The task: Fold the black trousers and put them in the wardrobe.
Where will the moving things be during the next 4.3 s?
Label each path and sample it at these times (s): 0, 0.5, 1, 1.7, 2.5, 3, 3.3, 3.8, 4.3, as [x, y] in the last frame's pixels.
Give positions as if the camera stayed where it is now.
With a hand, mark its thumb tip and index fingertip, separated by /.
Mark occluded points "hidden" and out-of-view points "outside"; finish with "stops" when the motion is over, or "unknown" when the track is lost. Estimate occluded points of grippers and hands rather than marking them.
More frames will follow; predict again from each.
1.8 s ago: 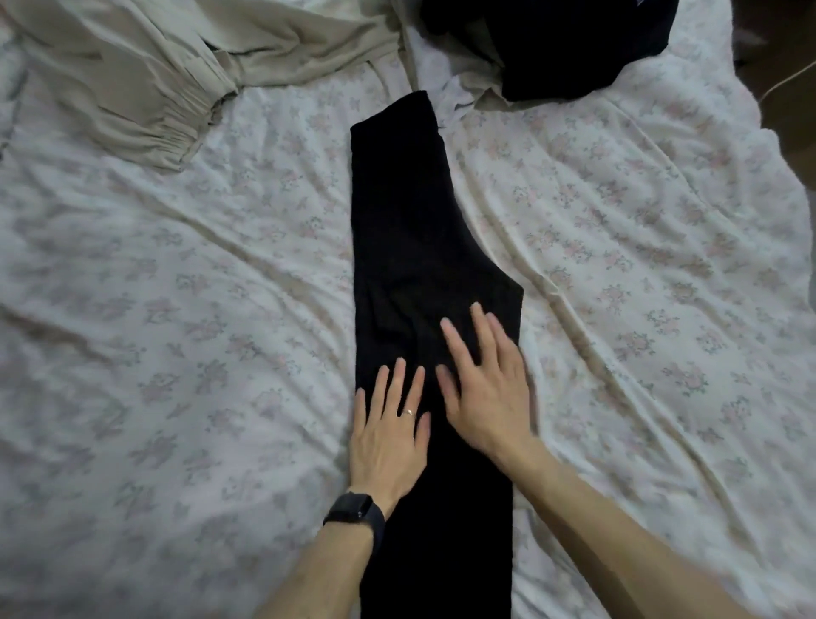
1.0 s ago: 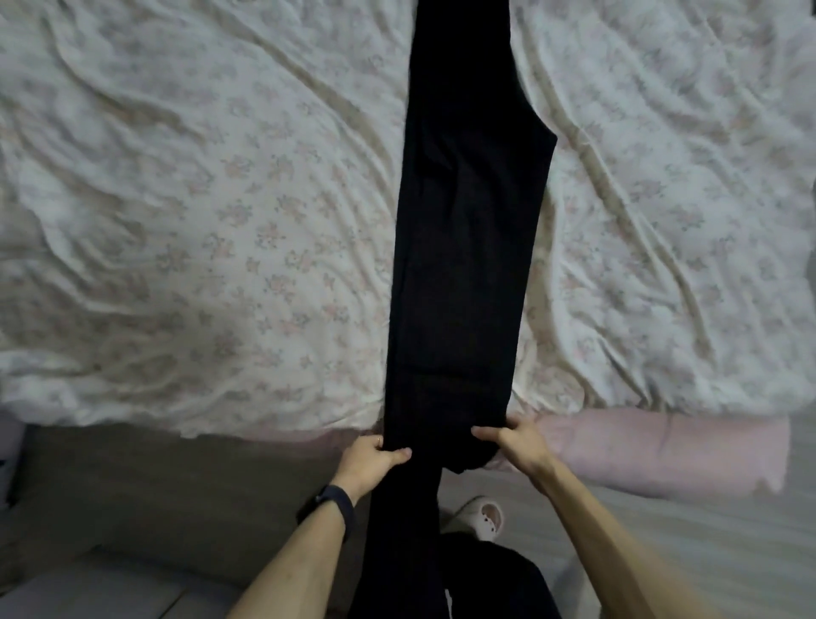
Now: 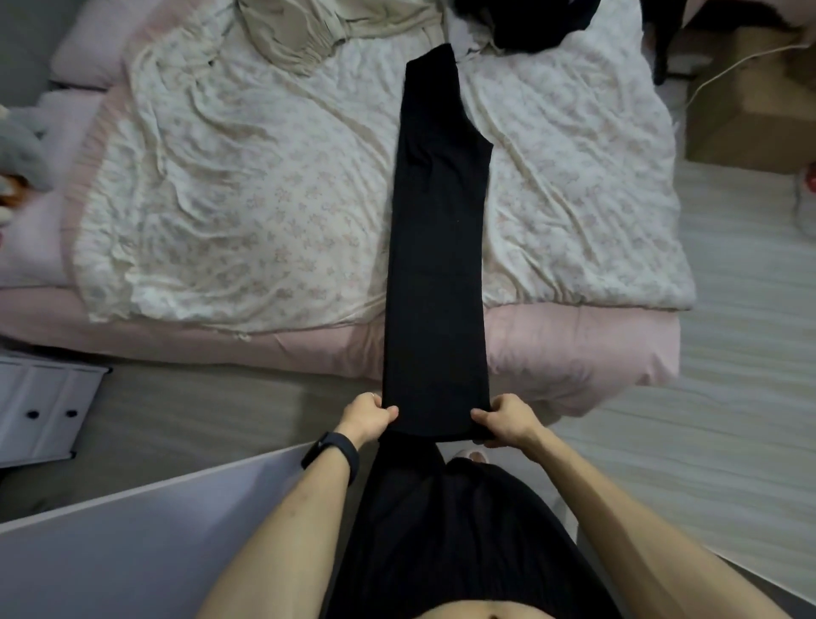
black trousers: [439, 249] [440, 204] [427, 164] [440, 152] [439, 160] [440, 159] [440, 153] [437, 208] [436, 221]
left hand: [395, 410]/[383, 416] [396, 314]/[401, 323] [394, 143]/[392, 153] [405, 80]/[402, 90] [428, 176]/[428, 158] [412, 224]/[403, 234] [411, 223]/[409, 230] [398, 277]/[389, 284] [397, 258]/[397, 264]
right hand: [475, 413]/[481, 424] [477, 305]/[478, 312] [465, 133]/[467, 146] [460, 64]/[464, 78] [448, 179]/[455, 163] [467, 224]/[481, 240] [466, 215]/[470, 227] [471, 274]/[479, 273] [480, 258]/[482, 263]

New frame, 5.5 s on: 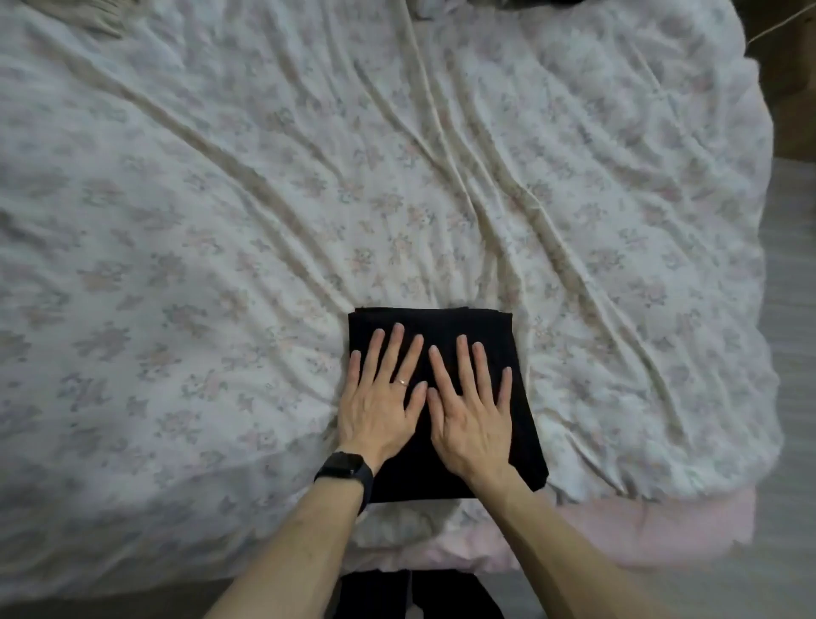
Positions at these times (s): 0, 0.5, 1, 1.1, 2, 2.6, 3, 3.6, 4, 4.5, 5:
black trousers: [440, 402] [441, 399] [452, 410] [448, 411] [411, 365] [406, 346] outside hidden hidden hidden hidden
left hand: [418, 382]/[412, 334] [419, 374]/[412, 333] [441, 331]/[426, 305] [440, 333]/[422, 313] [335, 385]/[328, 348] [270, 402]/[228, 325] unknown
right hand: [434, 393]/[442, 349] [432, 386]/[441, 347] [457, 480]/[463, 508] [467, 475]/[469, 491] [477, 373]/[500, 314] [547, 363]/[583, 241] unknown

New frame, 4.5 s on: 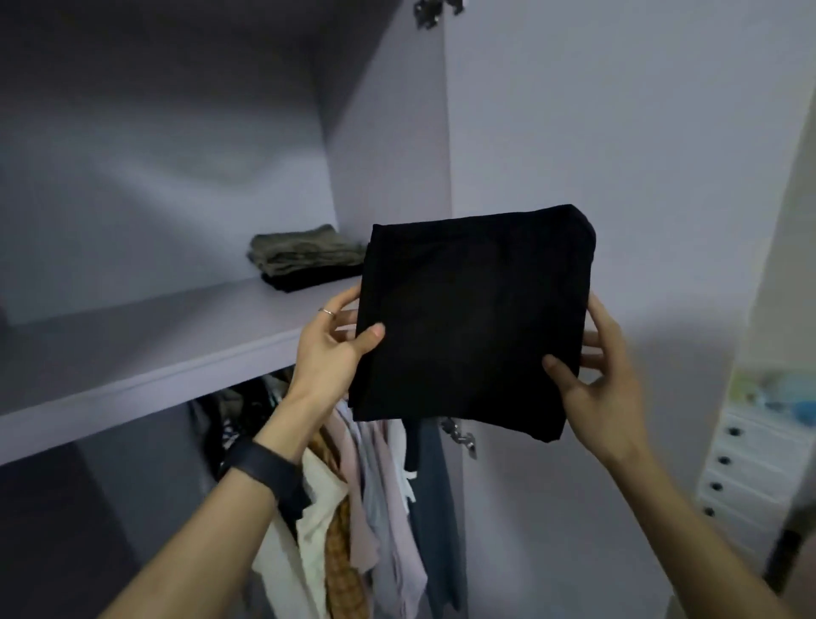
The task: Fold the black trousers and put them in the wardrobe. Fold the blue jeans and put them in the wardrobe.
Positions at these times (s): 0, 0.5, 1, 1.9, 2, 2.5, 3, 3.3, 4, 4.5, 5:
black trousers: [472, 319] [325, 213] [284, 151] [307, 231] [307, 237] [299, 233] [298, 227] [313, 219] hidden hidden hidden
left hand: [382, 327]/[368, 286] [248, 216]/[225, 190] [226, 161]/[206, 136] [276, 189]/[262, 183] [291, 215]/[278, 217] [290, 226]/[277, 222] [275, 237]/[262, 236] [215, 267]/[197, 248] unknown
right hand: [550, 359]/[581, 290] [400, 224]/[408, 172] [345, 151]/[339, 108] [307, 182]/[309, 176] [294, 197]/[295, 189] [306, 217]/[316, 214] [311, 238]/[315, 232] [266, 243]/[258, 222] outside unknown

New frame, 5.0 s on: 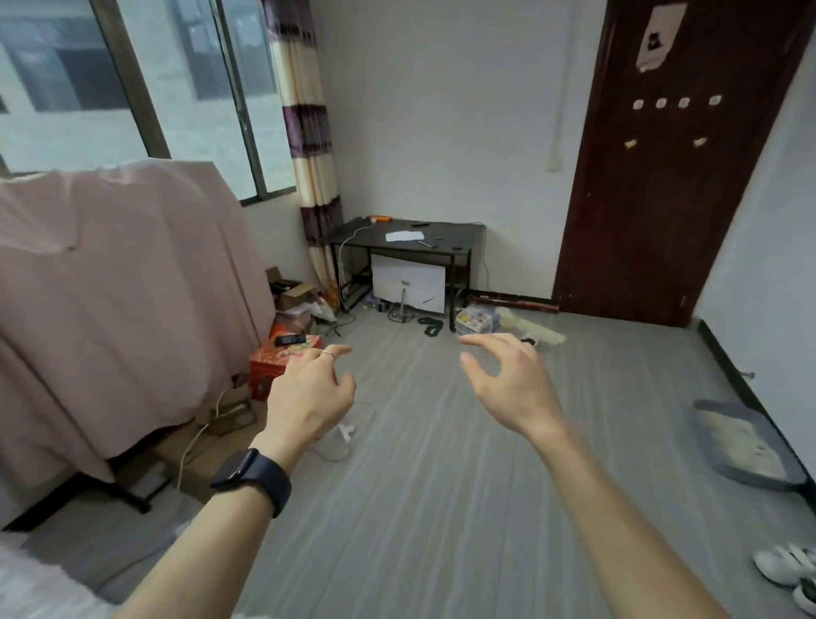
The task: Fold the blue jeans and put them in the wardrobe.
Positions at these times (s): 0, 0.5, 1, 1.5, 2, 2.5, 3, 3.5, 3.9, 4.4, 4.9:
left hand: [350, 372]/[350, 344] [305, 349]/[300, 339] [207, 375]/[189, 378] [13, 428]/outside outside outside outside outside outside outside outside
right hand: [465, 353]/[459, 338] [377, 323]/[368, 319] [262, 323]/[251, 323] [87, 348]/[68, 351] outside outside outside outside outside outside outside

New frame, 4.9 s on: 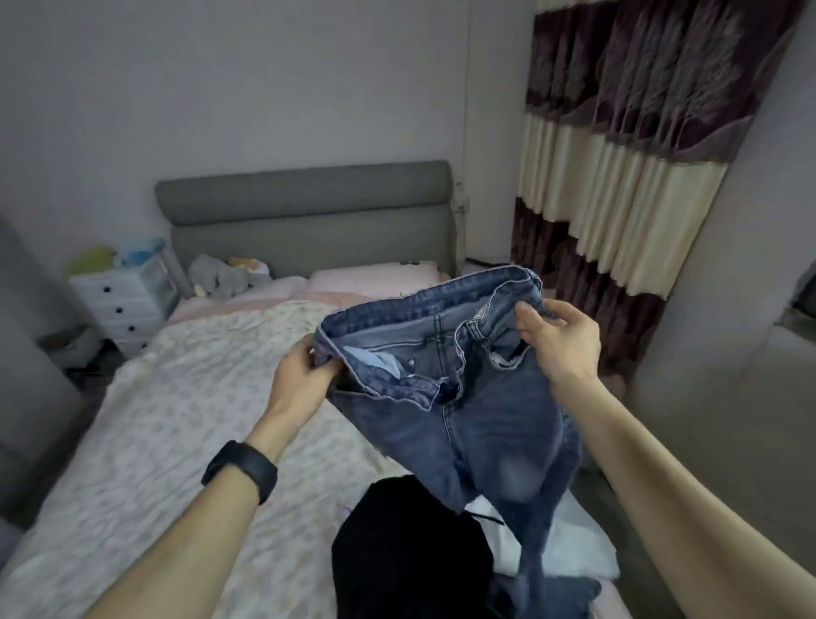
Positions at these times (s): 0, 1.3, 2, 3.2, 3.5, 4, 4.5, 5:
blue jeans: [472, 396] outside hidden outside [102, 528] [199, 521] [218, 543] [185, 556]

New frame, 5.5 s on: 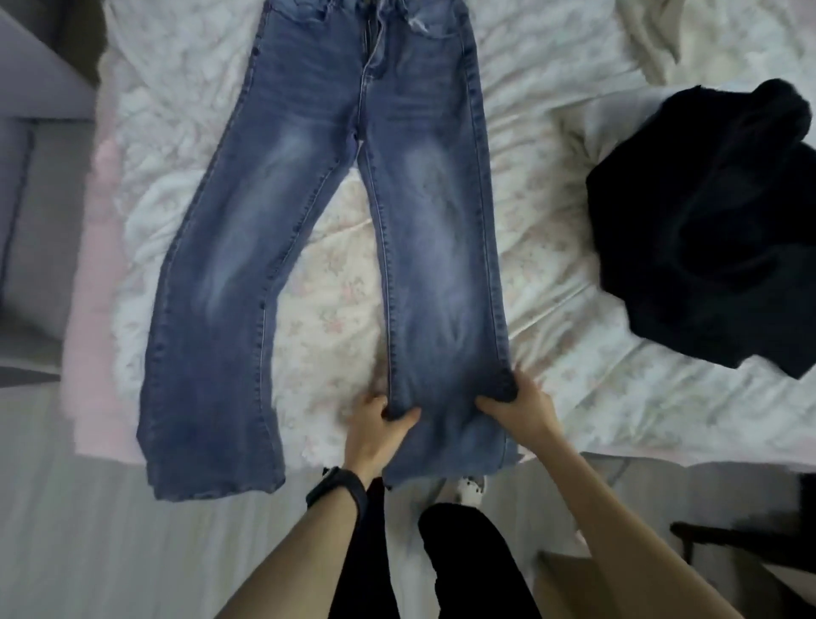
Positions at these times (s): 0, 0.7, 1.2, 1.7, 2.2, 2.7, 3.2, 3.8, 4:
blue jeans: [357, 191] [386, 257] [370, 279] [220, 325] [202, 333] [187, 315] [197, 269] [280, 138] [278, 119]
left hand: [420, 412]/[413, 413] [515, 436]/[462, 432] [443, 485]/[435, 486] [208, 522]/[187, 536] [154, 488]/[151, 502] [151, 477]/[150, 480] [154, 342]/[158, 328] [268, 138]/[262, 152] [238, 126]/[235, 141]
right hand: [476, 401]/[496, 391] [473, 332]/[495, 328] [460, 335]/[461, 323] [221, 308]/[251, 286] [180, 295]/[209, 263] [156, 336]/[182, 308] [203, 298]/[225, 280] outside/[379, 19] outside

